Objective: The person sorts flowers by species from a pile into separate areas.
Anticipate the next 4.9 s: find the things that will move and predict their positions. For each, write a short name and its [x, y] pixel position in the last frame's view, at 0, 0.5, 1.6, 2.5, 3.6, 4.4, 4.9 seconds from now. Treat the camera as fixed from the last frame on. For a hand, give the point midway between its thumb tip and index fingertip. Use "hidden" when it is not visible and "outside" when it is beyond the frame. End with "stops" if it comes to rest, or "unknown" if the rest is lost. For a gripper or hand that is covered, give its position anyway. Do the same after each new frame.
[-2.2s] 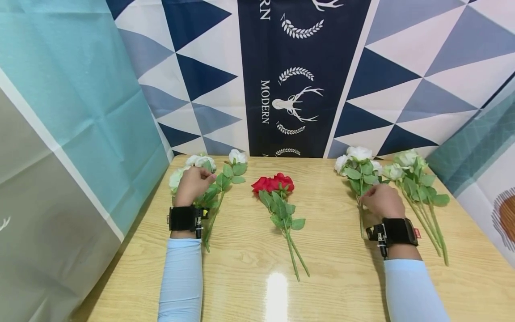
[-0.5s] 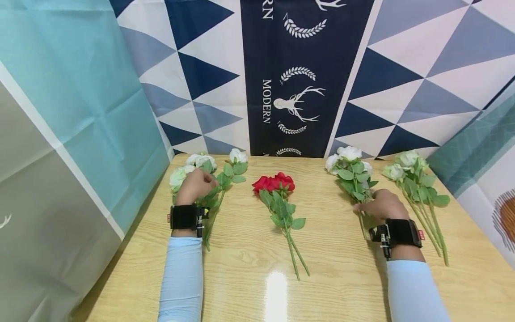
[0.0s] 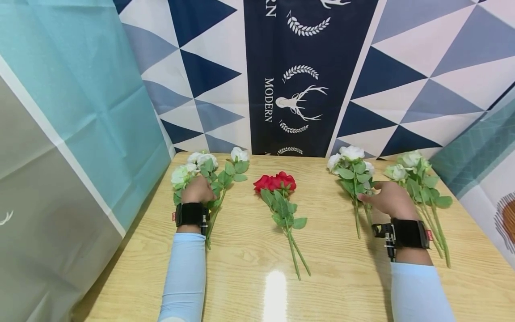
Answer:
white rose with long leafy stem: [226, 182] [226, 181] [233, 160] [296, 176] [306, 186] [316, 165] [348, 158]
left hand: [222, 198] [233, 199] [238, 179] [301, 201] [282, 205] [305, 196] [243, 162]
right hand: [375, 191] [363, 190] [345, 182] [307, 183] [295, 196] [318, 176] [355, 168]

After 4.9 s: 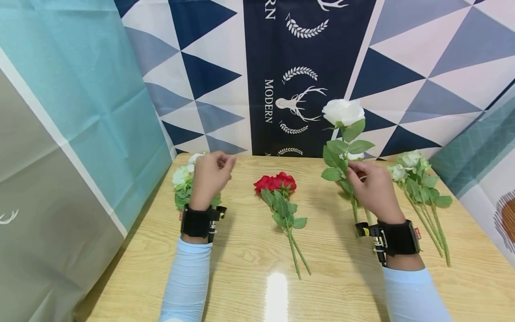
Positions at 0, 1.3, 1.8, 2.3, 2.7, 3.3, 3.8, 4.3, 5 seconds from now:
white rose with long leafy stem: [347, 157] [343, 190] [338, 191] stops
pale green rose: [182, 191] [182, 191] [182, 191] [182, 191] [182, 191] [182, 191] [187, 189] [207, 192] [207, 180]
white flower spray with green bud: [196, 159] [196, 159] [196, 159] [196, 159] [210, 170] [215, 164] [218, 154] [210, 148] [202, 137]
left hand: [244, 161] [220, 176] [217, 178] [214, 194] [220, 196] [218, 193] [218, 180] [215, 176] [210, 168]
right hand: [355, 168] [359, 197] [371, 212] [372, 203] [362, 199] [351, 192] stops

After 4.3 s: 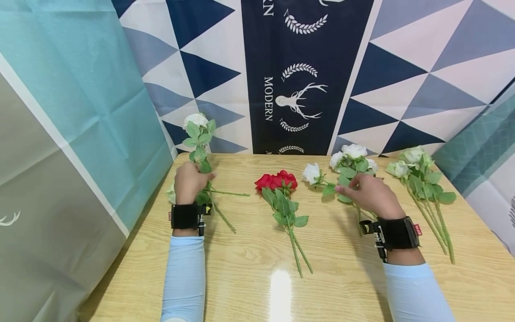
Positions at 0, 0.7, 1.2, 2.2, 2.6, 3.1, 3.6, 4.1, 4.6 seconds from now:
pale green rose: [201, 191] [201, 183] [203, 177] [206, 174] [206, 174] [208, 177] [210, 179] [216, 182] [219, 194]
white flower spray with green bud: [199, 148] [192, 140] [188, 137] [188, 121] [189, 120] [185, 123] [188, 121] [195, 107] [200, 92]
left hand: [215, 175] [210, 167] [208, 165] [212, 159] [216, 159] [216, 160] [221, 160] [227, 151] [224, 148]
right hand: [350, 190] [349, 190] [348, 190] [287, 154] [244, 154] [240, 165] [239, 171] [239, 174] [246, 181]

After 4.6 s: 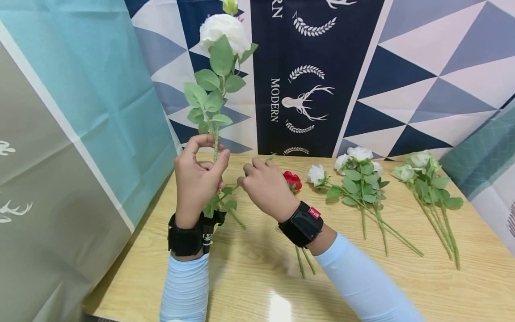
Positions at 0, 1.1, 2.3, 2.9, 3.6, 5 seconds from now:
pale green rose: [228, 193] [236, 165] [320, 142] [324, 145] [325, 150] [431, 145]
white flower spray with green bud: [216, 94] [198, 97] [210, 129] [210, 138] [209, 141] [208, 143]
left hand: [232, 148] [218, 142] [224, 151] [223, 161] [222, 164] [220, 165]
right hand: [252, 181] [275, 165] [361, 155] [366, 156] [367, 157] [472, 173]

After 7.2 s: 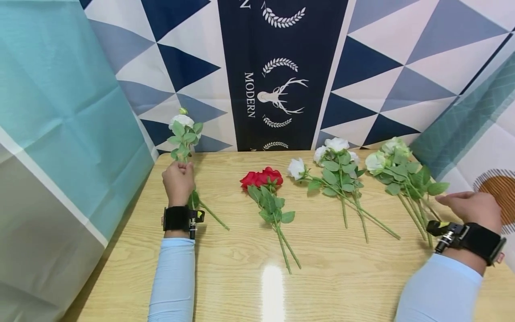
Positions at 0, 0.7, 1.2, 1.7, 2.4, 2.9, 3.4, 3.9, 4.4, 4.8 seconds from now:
white flower spray with green bud: [183, 143] [174, 128] [190, 112] [222, 111] [247, 109] [244, 129] [259, 136] [277, 142] [279, 146] [297, 139]
left hand: [198, 165] [191, 156] [213, 149] [244, 153] [275, 161] [263, 152] [273, 164] [287, 173] [291, 175] [286, 166]
right hand: [455, 202] [448, 175] [391, 156] [324, 160] [280, 193] [298, 199] [303, 204] [298, 189] [298, 187] [313, 179]

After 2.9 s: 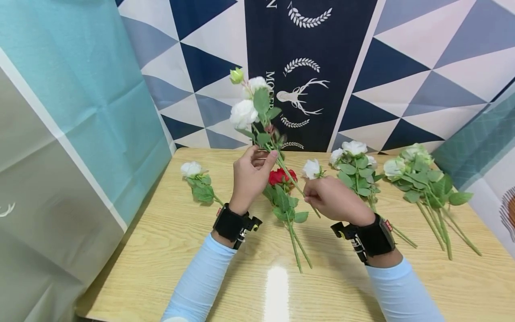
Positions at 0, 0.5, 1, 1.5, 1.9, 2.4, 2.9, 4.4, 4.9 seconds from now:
white flower spray with green bud: [266, 128] [279, 136] [298, 143] [299, 147] [318, 140] [342, 150] [343, 168] stops
white rose with short stem: [204, 191] [204, 191] [204, 191] [204, 191] [204, 191] [204, 191] [204, 191] [211, 187] [209, 176]
left hand: [282, 151] [291, 164] [305, 174] [309, 176] [304, 167] [241, 151] [222, 162] [219, 192] [211, 182]
right hand: [314, 200] [319, 205] [314, 191] [315, 188] [331, 181] [358, 185] [357, 201] [354, 196] [354, 193]

